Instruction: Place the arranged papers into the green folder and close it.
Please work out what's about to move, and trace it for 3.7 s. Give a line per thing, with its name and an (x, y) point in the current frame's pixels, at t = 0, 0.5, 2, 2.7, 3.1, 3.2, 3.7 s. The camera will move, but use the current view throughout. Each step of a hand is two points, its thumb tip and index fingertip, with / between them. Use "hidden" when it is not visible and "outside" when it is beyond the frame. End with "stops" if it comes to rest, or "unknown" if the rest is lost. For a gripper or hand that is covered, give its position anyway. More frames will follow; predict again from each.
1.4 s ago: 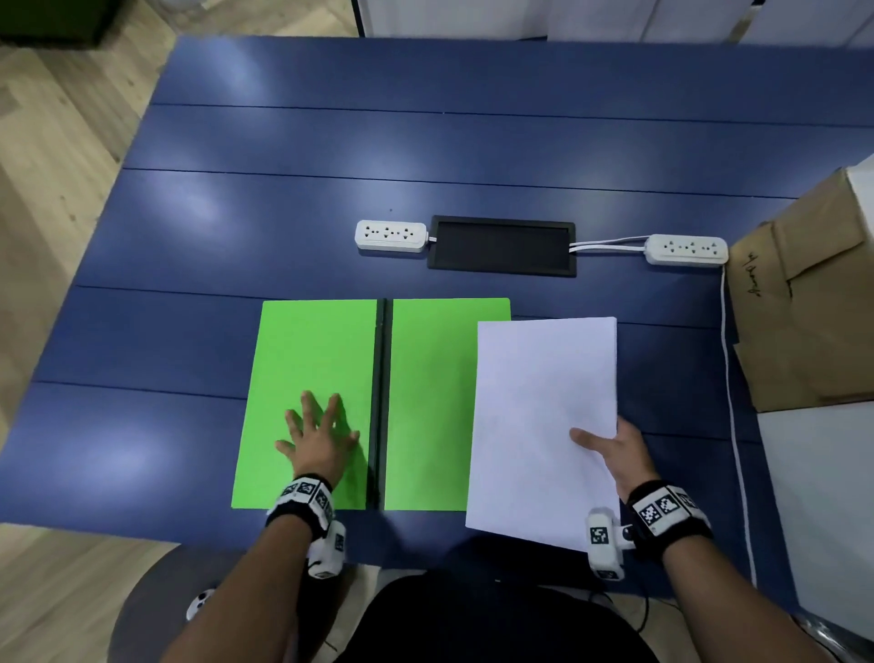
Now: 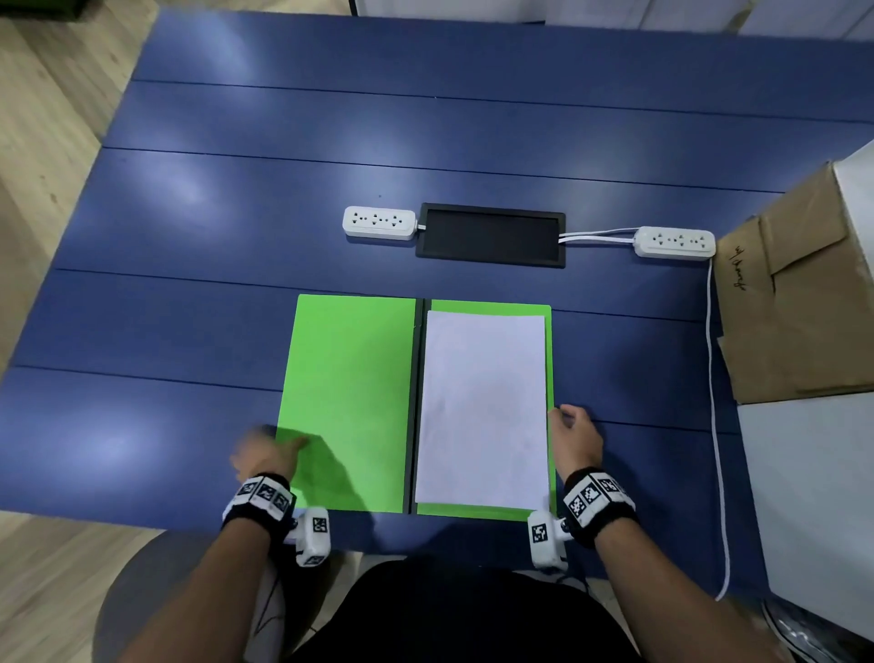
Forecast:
green folder: (415, 406) (425, 404) (311, 356) (199, 325) (194, 319) (194, 319) (186, 315)
left hand: (309, 441)/(278, 448) (310, 405)/(337, 420) (260, 392)/(234, 386) (255, 369)/(255, 337) (235, 356)/(250, 323) (237, 356)/(252, 322) (232, 347)/(246, 317)
right hand: (556, 412)/(560, 409) (566, 410)/(559, 410) (494, 428)/(499, 392) (485, 429)/(491, 390) (489, 430)/(493, 392) (491, 429)/(493, 391) (500, 429)/(503, 400)

